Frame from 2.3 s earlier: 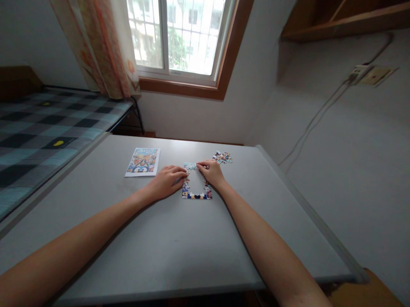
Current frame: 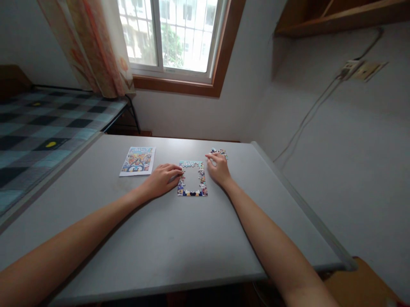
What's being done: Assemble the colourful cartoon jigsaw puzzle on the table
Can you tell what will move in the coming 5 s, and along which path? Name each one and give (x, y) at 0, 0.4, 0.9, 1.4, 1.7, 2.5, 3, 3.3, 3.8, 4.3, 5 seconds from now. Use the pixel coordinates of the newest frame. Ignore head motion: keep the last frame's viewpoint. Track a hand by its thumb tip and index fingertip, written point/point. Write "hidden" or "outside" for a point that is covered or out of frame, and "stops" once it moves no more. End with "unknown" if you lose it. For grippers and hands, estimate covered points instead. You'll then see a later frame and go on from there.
pale turquoise puzzle piece: hidden hidden hidden (216, 160) (214, 160) (214, 162) (214, 163) (213, 162) (212, 163) (206, 160) (205, 163)
right hand: (206, 159)/(202, 156) (192, 170)/(190, 166) (226, 159)/(220, 154) (217, 162)/(215, 159) (216, 162)/(215, 161) (219, 162)/(216, 159) (214, 164)/(214, 163) (214, 164)/(214, 161) (212, 165)/(213, 163) (205, 162)/(206, 160) (206, 161)/(207, 161)

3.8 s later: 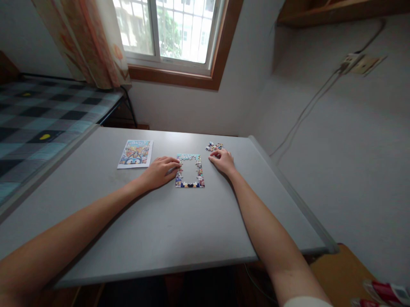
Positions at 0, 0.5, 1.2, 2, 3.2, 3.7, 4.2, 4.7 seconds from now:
pale turquoise puzzle piece: (209, 156) (203, 153) (202, 155) (203, 153) (203, 153) (203, 153) (203, 153) (191, 160)
right hand: (209, 158)/(210, 156) (203, 155)/(203, 153) (203, 154)/(204, 154) (204, 154)/(204, 152) (204, 153)/(205, 152) (204, 153)/(205, 152) (203, 153)/(205, 153) (191, 160)/(190, 162)

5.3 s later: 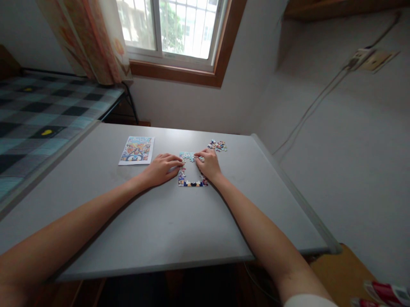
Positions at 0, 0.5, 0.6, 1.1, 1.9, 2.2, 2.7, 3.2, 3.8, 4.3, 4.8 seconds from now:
right hand: (196, 157)/(193, 157) (198, 159)/(193, 158) (198, 159)/(193, 157) (198, 160)/(190, 159) (201, 160)/(189, 158) (198, 159)/(189, 160) (212, 153)/(203, 146) (220, 153)/(217, 147) (211, 152)/(214, 147) (208, 153)/(209, 148) (210, 154)/(209, 151)

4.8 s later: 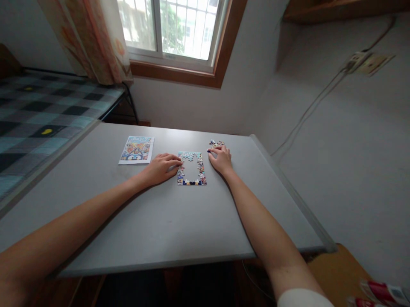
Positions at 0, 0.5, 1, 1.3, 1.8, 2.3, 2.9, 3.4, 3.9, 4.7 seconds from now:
right hand: (209, 154)/(208, 151) (210, 154)/(209, 151) (227, 152)/(227, 146) (219, 152)/(219, 146) (218, 151)/(219, 146) (218, 150)/(219, 148) (219, 151)/(220, 150) (221, 150)/(221, 150) (213, 142)/(217, 142) (213, 142)/(215, 141)

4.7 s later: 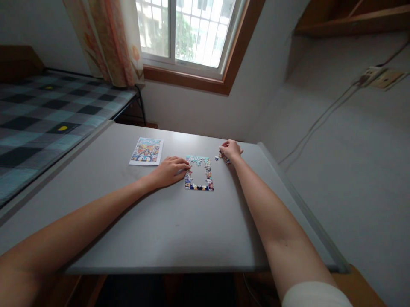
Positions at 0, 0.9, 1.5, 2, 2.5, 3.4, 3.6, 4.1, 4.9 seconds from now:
blue patterned puzzle piece: (220, 148) (219, 148) (211, 154) (210, 156) (208, 159) (205, 163) (205, 162) (207, 159) (212, 157)
right hand: (221, 148)/(222, 147) (220, 149)/(221, 148) (210, 154)/(212, 153) (210, 159)/(209, 157) (208, 158)/(206, 159) (205, 163)/(203, 164) (206, 163)/(203, 163) (207, 160)/(206, 160) (212, 157)/(212, 155)

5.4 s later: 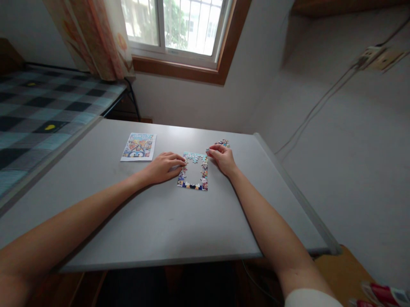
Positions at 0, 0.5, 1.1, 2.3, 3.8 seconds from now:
blue patterned puzzle piece: (208, 151) (205, 152) (202, 156) stops
right hand: (208, 150)/(209, 149) (205, 152)/(205, 152) (203, 156)/(200, 156) (201, 159)/(199, 159) (209, 157)/(200, 159)

